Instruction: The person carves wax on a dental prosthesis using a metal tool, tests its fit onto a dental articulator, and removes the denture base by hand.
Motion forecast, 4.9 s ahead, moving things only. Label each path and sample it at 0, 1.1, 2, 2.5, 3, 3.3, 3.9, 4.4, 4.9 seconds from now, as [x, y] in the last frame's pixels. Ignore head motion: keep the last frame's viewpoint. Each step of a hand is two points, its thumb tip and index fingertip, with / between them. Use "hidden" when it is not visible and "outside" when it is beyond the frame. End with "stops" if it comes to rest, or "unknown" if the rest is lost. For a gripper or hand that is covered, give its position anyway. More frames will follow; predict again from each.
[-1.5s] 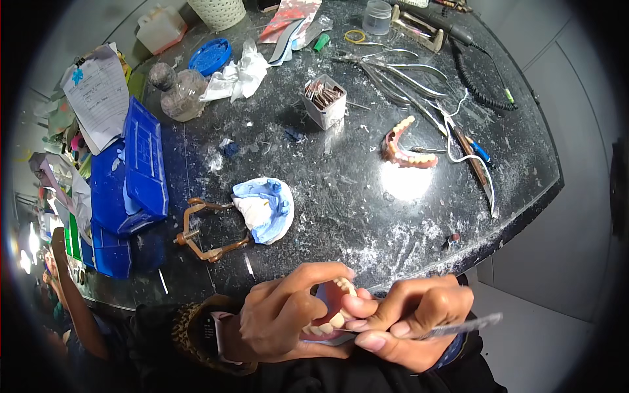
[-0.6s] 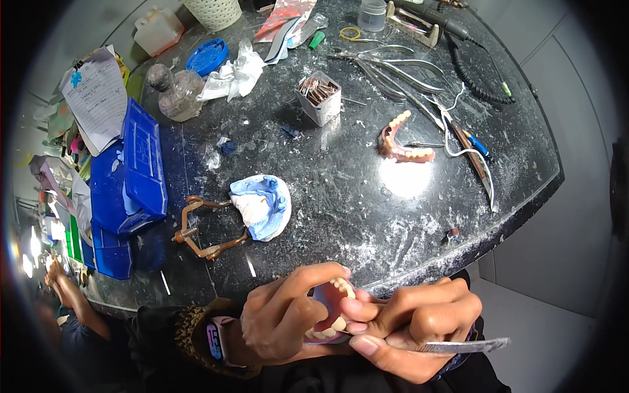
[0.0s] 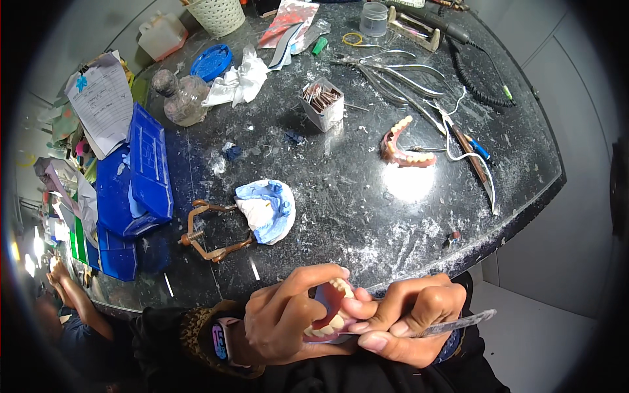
pink wax denture on plaster cast: [331, 309] [332, 309] [347, 312] [351, 314] [342, 309] [332, 311] [324, 312] [319, 332] [326, 318]
metal wax carving tool: [421, 332] [413, 343] [413, 356] [413, 352] [409, 342] [407, 344] [402, 348] [398, 358] [419, 327]
left hand: [362, 328]/[321, 302] [363, 333]/[321, 297] [371, 335]/[321, 305] [375, 346]/[323, 310] [370, 343]/[314, 301] [358, 346]/[310, 300] [359, 339]/[315, 299] [341, 362]/[298, 320] [354, 344]/[303, 307]
right hand: [357, 334]/[404, 328] [354, 339]/[398, 333] [372, 348]/[403, 348] [372, 346]/[392, 346] [365, 330]/[402, 330] [355, 332]/[399, 330] [350, 342]/[398, 328] [347, 374]/[401, 354] [385, 318]/[431, 303]

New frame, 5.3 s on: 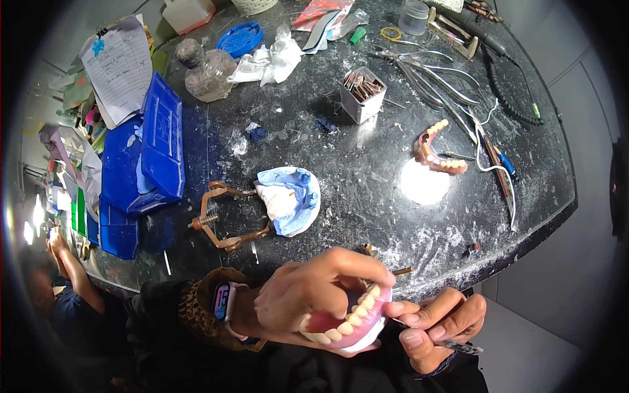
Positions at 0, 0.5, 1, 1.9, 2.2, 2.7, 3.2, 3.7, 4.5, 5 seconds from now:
pink wax denture on plaster cast: [352, 322] [342, 328] [341, 329] [338, 329] [338, 331] [340, 331] stops
metal wax carving tool: [432, 337] [393, 367] [410, 375] [414, 365] [408, 373] [414, 371] [428, 364] [416, 366] [370, 383] [393, 388]
left hand: [369, 338]/[345, 307] [363, 343]/[391, 289] [368, 339]/[388, 294] [368, 338]/[388, 295] [369, 336]/[388, 297] [368, 338]/[388, 294] [384, 313]/[385, 296] [385, 326]/[385, 296] [376, 350]/[387, 295] [380, 344]/[387, 293]
right hand: [398, 331]/[447, 319] [349, 353]/[385, 363] [362, 359]/[399, 366] [354, 355]/[402, 353] [356, 359]/[383, 363] [356, 352]/[385, 363] [360, 351]/[414, 357] [363, 355]/[404, 358] [358, 363]/[406, 375] [361, 376]/[398, 378]

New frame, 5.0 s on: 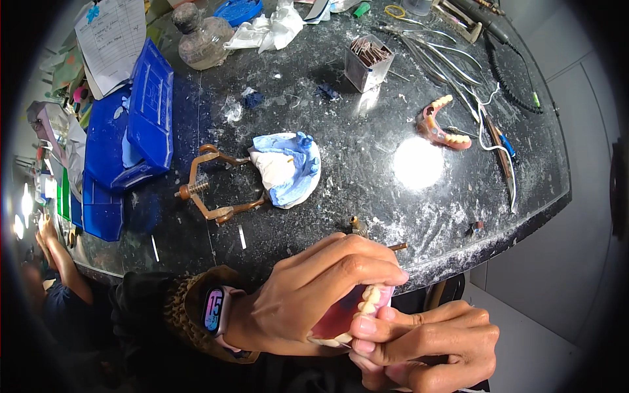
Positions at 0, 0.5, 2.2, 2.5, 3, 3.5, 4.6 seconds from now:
pink wax denture on plaster cast: [347, 317] [344, 312] [345, 305] stops
metal wax carving tool: [403, 374] [413, 366] [370, 368] [400, 363] [407, 360] [399, 364] [408, 357]
left hand: [387, 326]/[396, 270] [378, 326]/[394, 261] [391, 333]/[382, 259] [377, 321]/[385, 252] [375, 312]/[386, 250] [384, 320]/[380, 257] [378, 307]/[383, 252]
right hand: [367, 363]/[409, 363] [350, 348]/[381, 359] [346, 351]/[409, 363] [351, 344]/[391, 354] [354, 343]/[401, 348] [344, 343]/[390, 357] [351, 338]/[376, 348]

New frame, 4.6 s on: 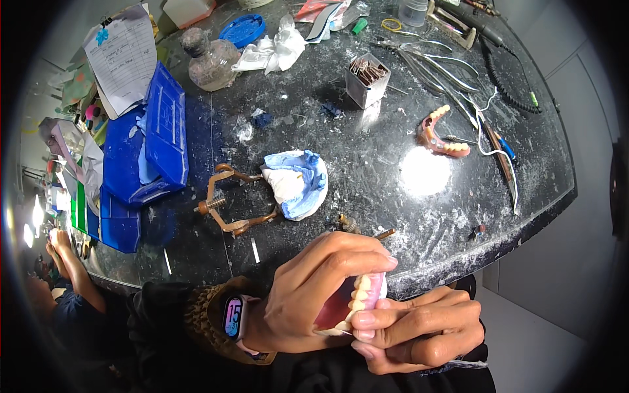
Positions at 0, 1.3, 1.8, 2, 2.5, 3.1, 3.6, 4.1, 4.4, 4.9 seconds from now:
metal wax carving tool: [413, 356] [366, 359] [372, 359] [369, 357] [390, 357] [411, 355] [422, 345] [422, 338] [417, 349] [416, 352]
left hand: [384, 308]/[386, 257] [383, 303]/[379, 255] [380, 300]/[380, 253] [384, 306]/[382, 253] [383, 309]/[377, 257] [386, 309]/[383, 254] [385, 304]/[388, 255] [374, 311]/[388, 262] [384, 326]/[387, 271] [383, 324]/[391, 271]
right hand: [359, 338]/[382, 347] [360, 334]/[393, 355] [350, 338]/[382, 353] [362, 341]/[396, 354] [348, 335]/[375, 353] [357, 337]/[396, 344] [367, 337]/[417, 333] [367, 328]/[420, 324] [367, 339]/[409, 338] [356, 343]/[400, 343]

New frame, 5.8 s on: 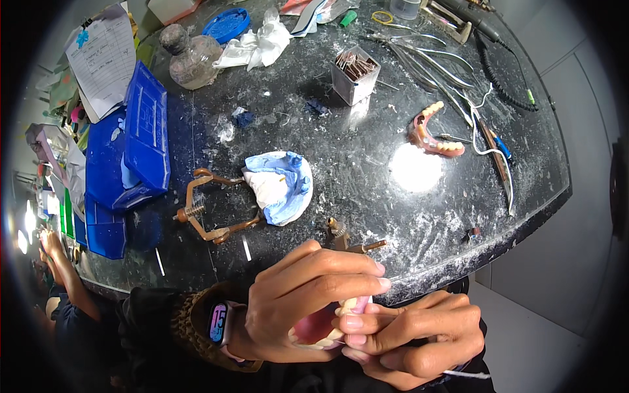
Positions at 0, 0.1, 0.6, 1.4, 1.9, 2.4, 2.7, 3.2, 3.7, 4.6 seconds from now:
metal wax carving tool: [409, 364] [415, 360] [413, 364] [379, 370] [367, 370] [347, 346] [381, 365] [360, 369] [364, 370] [346, 343]
left hand: [369, 312]/[381, 280] [366, 309]/[379, 281] [375, 318]/[382, 280] [377, 339]/[383, 281] [383, 330]/[369, 277] [378, 327]/[367, 278] [370, 320]/[373, 279] [377, 326]/[367, 278] [374, 316]/[374, 276] [378, 323]/[367, 282]
right hand: [358, 348]/[394, 357] [353, 352]/[387, 358] [344, 346]/[376, 352] [350, 354]/[389, 365] [348, 356]/[389, 372] [379, 368]/[403, 369] [373, 356]/[411, 362] [341, 347]/[391, 371] [339, 351]/[383, 369] [375, 357]/[398, 368]

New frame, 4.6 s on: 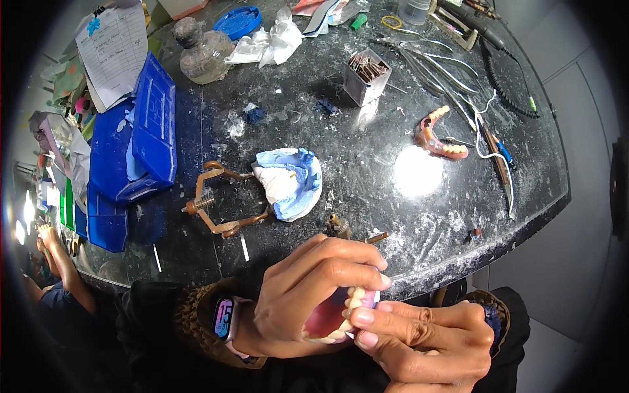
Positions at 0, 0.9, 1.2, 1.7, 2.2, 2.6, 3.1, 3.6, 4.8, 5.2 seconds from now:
metal wax carving tool: [352, 337] [372, 362] [365, 364] [350, 337] [412, 350] [417, 347] [366, 361] [374, 361] [352, 331] [353, 329]
left hand: [383, 318]/[374, 276] [378, 315]/[380, 276] [382, 313]/[381, 274] [381, 312]/[373, 276] [377, 307]/[375, 274] [371, 305]/[377, 273] [382, 311]/[373, 273] [380, 307]/[372, 274] [382, 314]/[374, 274] [379, 308]/[376, 274]
right hand: [380, 352]/[403, 362] [360, 346]/[402, 359] [361, 353]/[402, 363] [392, 362]/[409, 362] [400, 363]/[419, 355] [393, 339]/[435, 346] [368, 341]/[410, 361] [348, 341]/[404, 358] [383, 349]/[387, 346] [383, 325]/[417, 334]

